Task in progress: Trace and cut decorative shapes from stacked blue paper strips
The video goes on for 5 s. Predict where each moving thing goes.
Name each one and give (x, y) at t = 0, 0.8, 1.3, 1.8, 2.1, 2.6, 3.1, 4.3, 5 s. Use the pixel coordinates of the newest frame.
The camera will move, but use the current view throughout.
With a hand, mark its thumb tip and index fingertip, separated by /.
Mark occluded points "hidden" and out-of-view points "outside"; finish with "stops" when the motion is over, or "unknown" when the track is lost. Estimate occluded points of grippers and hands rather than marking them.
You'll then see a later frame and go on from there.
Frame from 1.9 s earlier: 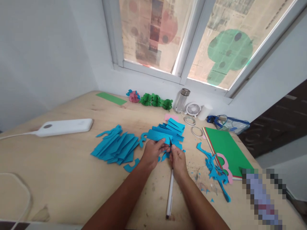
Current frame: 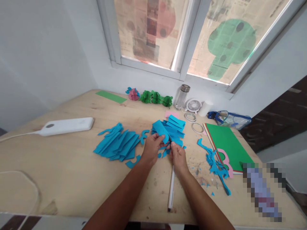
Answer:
folded blue paper strip: (162, 131) (161, 132) (162, 131) (162, 132) (163, 133) (164, 133) stops
left hand: (167, 135)/(164, 138) (168, 137)/(164, 140) (168, 137)/(163, 141) (168, 137)/(164, 140) (168, 138)/(164, 141) (168, 139)/(164, 142) (166, 141)/(163, 144) (164, 141)/(164, 143) (167, 140)/(166, 142)

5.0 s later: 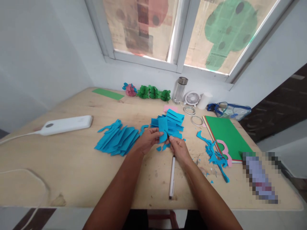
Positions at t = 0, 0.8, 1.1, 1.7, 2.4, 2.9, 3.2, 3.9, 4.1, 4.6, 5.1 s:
folded blue paper strip: (163, 129) (166, 130) (166, 130) (166, 130) (166, 130) (165, 131) (165, 132) (164, 132) (164, 133) (164, 134) (164, 136)
small dark scissors: (169, 138) (173, 140) (173, 141) (172, 142) (172, 142) (173, 143) (173, 144) (172, 142) (172, 141) (171, 139) (170, 139)
right hand: (170, 136)/(168, 146) (173, 135)/(175, 147) (173, 135)/(175, 147) (172, 135)/(170, 145) (171, 136)/(170, 145) (171, 136)/(172, 146) (171, 136)/(173, 147) stops

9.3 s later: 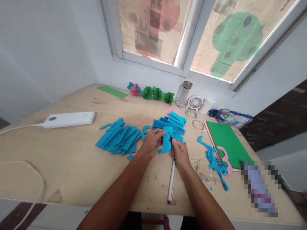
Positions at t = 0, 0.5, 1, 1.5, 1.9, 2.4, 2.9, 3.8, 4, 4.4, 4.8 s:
folded blue paper strip: (167, 139) (168, 140) (168, 141) (168, 142) (168, 143) (168, 143) (167, 144) (165, 145) (165, 145) (165, 145) (167, 141)

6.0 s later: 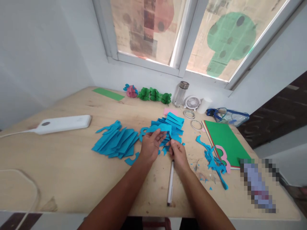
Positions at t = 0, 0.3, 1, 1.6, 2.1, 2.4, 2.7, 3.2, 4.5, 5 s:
left hand: (163, 130)/(159, 132) (167, 131)/(165, 133) (169, 133)/(166, 134) (168, 133)/(166, 134) (169, 134)/(165, 134) (168, 134)/(164, 133) (167, 134)/(162, 134) (166, 132)/(159, 133) (168, 134)/(164, 137) (166, 134)/(163, 137)

